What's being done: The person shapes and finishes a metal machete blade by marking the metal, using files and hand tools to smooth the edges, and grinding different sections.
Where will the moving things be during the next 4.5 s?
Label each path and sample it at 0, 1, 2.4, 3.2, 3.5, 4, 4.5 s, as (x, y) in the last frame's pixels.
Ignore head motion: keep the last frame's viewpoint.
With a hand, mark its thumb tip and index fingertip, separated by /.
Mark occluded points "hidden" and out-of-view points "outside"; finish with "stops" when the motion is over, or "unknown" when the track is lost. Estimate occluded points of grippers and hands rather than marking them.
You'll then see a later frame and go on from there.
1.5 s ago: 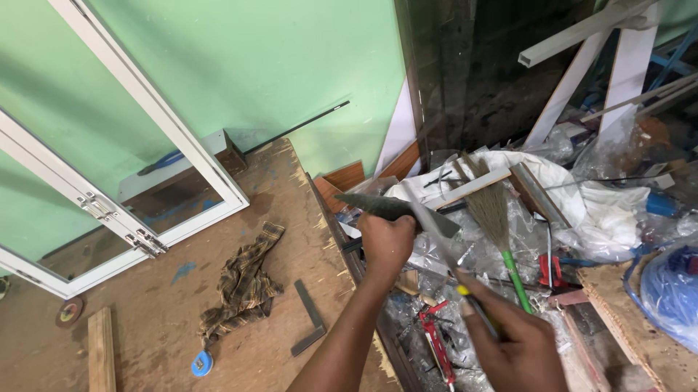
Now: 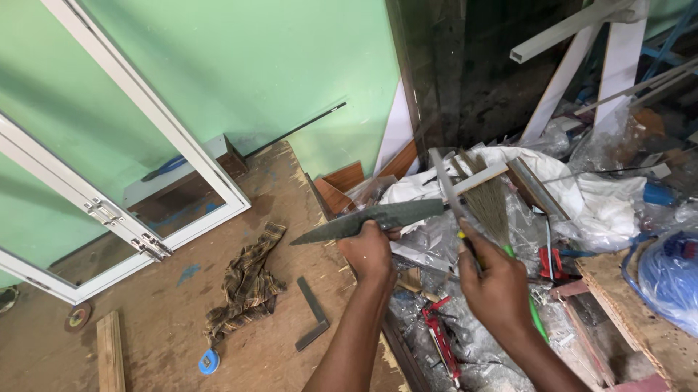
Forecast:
dark knife-shaped blade: (371, 219) (392, 219) (397, 210) (399, 207) (396, 212) (380, 211) (379, 208)
flat file with black and yellow handle: (457, 216) (473, 184) (409, 259) (410, 243) (433, 222) (456, 222) (419, 252)
left hand: (372, 220)/(377, 214) (382, 222)/(391, 208) (376, 219)/(378, 221) (380, 214)/(386, 210) (371, 219)/(383, 221) (361, 222)/(369, 219) (355, 224)/(363, 220)
right hand: (458, 264)/(460, 236) (448, 242)/(462, 218) (427, 299)/(421, 261) (431, 278)/(422, 242) (443, 255)/(440, 228) (459, 267)/(456, 237) (444, 281)/(438, 253)

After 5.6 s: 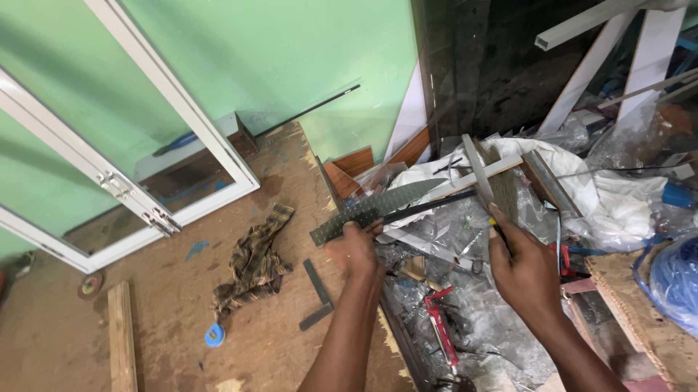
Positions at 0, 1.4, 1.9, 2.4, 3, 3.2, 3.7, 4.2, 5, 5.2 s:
dark knife-shaped blade: (377, 207) (354, 261) (375, 237) (382, 230) (374, 272) (359, 257) (353, 261) (331, 280) (332, 294) (329, 294)
flat file with black and yellow handle: (486, 198) (423, 231) (431, 240) (488, 233) (390, 259) (389, 280) (411, 269) (372, 310) (335, 322) (376, 293)
left hand: (354, 223)/(362, 219) (293, 306)/(300, 306) (315, 278)/(323, 278) (337, 256)/(339, 259) (342, 275)/(344, 278) (327, 270)/(328, 273) (322, 277)/(323, 279) (304, 293)/(304, 298) (298, 315)/(299, 317) (298, 313)/(300, 315)
right hand: (488, 243)/(488, 215) (381, 250)/(396, 241) (411, 219)/(414, 212) (454, 240)/(462, 233) (401, 288)/(394, 260) (402, 315)/(393, 285) (418, 302)/(413, 275) (386, 343)/(379, 311) (357, 346)/(352, 327) (383, 319)/(380, 302)

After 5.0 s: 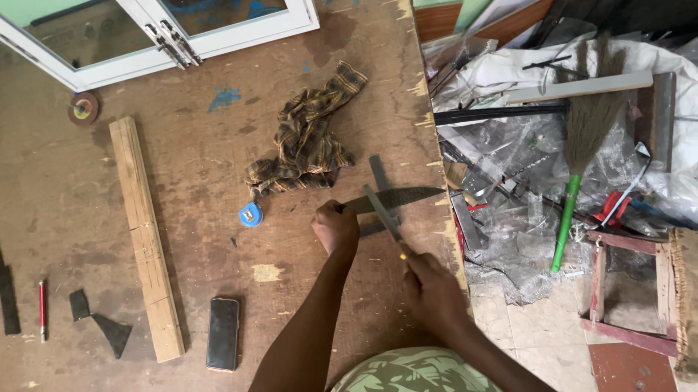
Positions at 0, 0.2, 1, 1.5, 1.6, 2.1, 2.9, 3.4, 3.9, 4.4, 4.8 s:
dark knife-shaped blade: (387, 198) (385, 198) (449, 211) (465, 200) (461, 197) (452, 177) (517, 221) (603, 261) (608, 273) (624, 276) (535, 276)
flat file with black and yellow handle: (394, 236) (443, 213) (475, 218) (487, 258) (464, 269) (533, 241) (649, 206) outside outside outside (658, 192)
left hand: (344, 211)/(344, 213) (346, 210)/(348, 212) (415, 191)/(410, 191) (412, 185)/(403, 188) (409, 182)/(399, 185) (382, 184)/(386, 194) (405, 259)/(413, 228) (472, 321)/(546, 302) (450, 337)/(504, 311) (445, 356)/(472, 320) (470, 312)/(492, 265)
right hand: (416, 269)/(413, 246) (445, 244)/(445, 224) (478, 275)/(485, 236) (484, 307)/(492, 265) (479, 313)/(484, 270) (526, 281)/(543, 254) (538, 238)/(572, 236) (597, 266)/(646, 266) (615, 280)/(667, 279) (632, 280)/(692, 285) (544, 286)/(587, 265)

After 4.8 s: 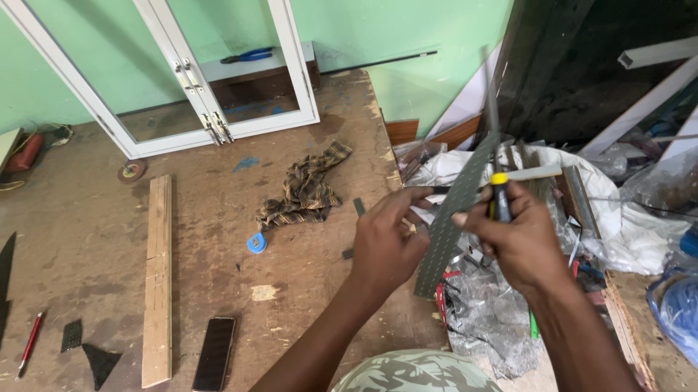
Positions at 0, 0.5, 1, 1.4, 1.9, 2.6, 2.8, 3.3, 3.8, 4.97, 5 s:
dark knife-shaped blade: (455, 213) (430, 224) (395, 212) (382, 217) (404, 207) (418, 185) (430, 190) (450, 218) (466, 232) (462, 193) (463, 193)
flat file with black and yellow handle: (495, 147) (462, 163) (436, 220) (440, 234) (470, 223) (524, 220) (528, 211) (518, 222) (514, 220) (519, 194) (518, 200)
left hand: (417, 233)/(425, 197) (404, 206)/(407, 211) (371, 213)/(376, 212) (361, 216)/(366, 217) (381, 210)/(384, 205) (395, 191)/(398, 192) (402, 182)/(402, 188) (431, 183)/(432, 184) (452, 190)/(452, 185) (445, 156)/(445, 158) (447, 156)/(448, 158)
right hand: (460, 218)/(480, 200) (462, 216)/(470, 206) (447, 260)/(446, 229) (446, 283)/(448, 253) (483, 257)/(482, 229) (537, 250)/(531, 215) (537, 243)/(533, 213) (549, 256)/(538, 226) (535, 242)/(524, 215) (542, 227)/(534, 201) (541, 227)/(533, 200)

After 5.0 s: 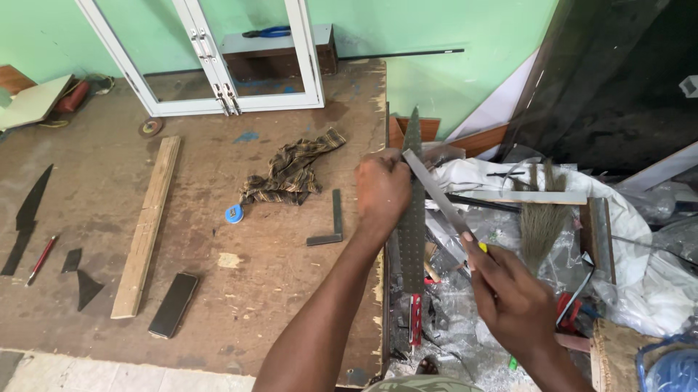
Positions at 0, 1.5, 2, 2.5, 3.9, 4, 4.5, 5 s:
dark knife-shaped blade: (412, 205) (407, 202) (419, 207) (386, 223) (444, 230) (444, 229) (448, 233) (423, 229)
flat file with black and yellow handle: (458, 223) (479, 204) (468, 190) (439, 274) (567, 195) (569, 192) (576, 195) (438, 266)
left hand: (401, 163)/(406, 166) (388, 166)/(401, 168) (396, 191)/(405, 198) (399, 196)/(393, 207) (383, 259)/(403, 248) (385, 258)/(405, 248) (388, 258)/(407, 249) (378, 251)/(393, 244)
right hand: (476, 256)/(471, 226) (465, 249)/(468, 246) (436, 249)/(452, 238) (463, 314)/(457, 277) (501, 207)/(523, 211) (502, 207)/(523, 210) (514, 211)/(528, 216) (455, 303)/(461, 285)

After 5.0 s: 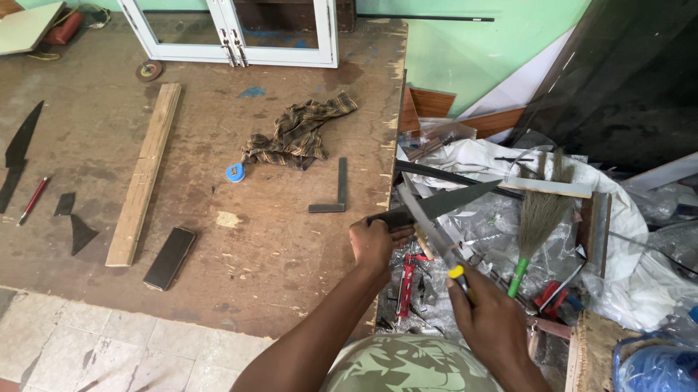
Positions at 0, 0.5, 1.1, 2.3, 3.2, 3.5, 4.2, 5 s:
dark knife-shaped blade: (431, 207) (430, 234) (443, 218) (394, 195) (378, 199) (359, 204) (328, 199) (359, 230)
flat file with black and yellow handle: (443, 246) (484, 202) (505, 166) (499, 226) (483, 196) (474, 220) (436, 226) (482, 248)
left hand: (382, 225)/(398, 219) (394, 213)/(405, 220) (437, 190)/(440, 190) (432, 182)/(431, 182) (429, 188)/(412, 194) (411, 190)/(410, 183) (392, 188)/(388, 190) (425, 208)/(423, 209)
right hand: (455, 284)/(463, 267) (453, 246)/(469, 233) (448, 215)/(475, 218) (505, 263)/(505, 231) (487, 244)/(486, 207) (475, 258)/(474, 217) (426, 267)/(433, 229) (478, 298)/(481, 260)

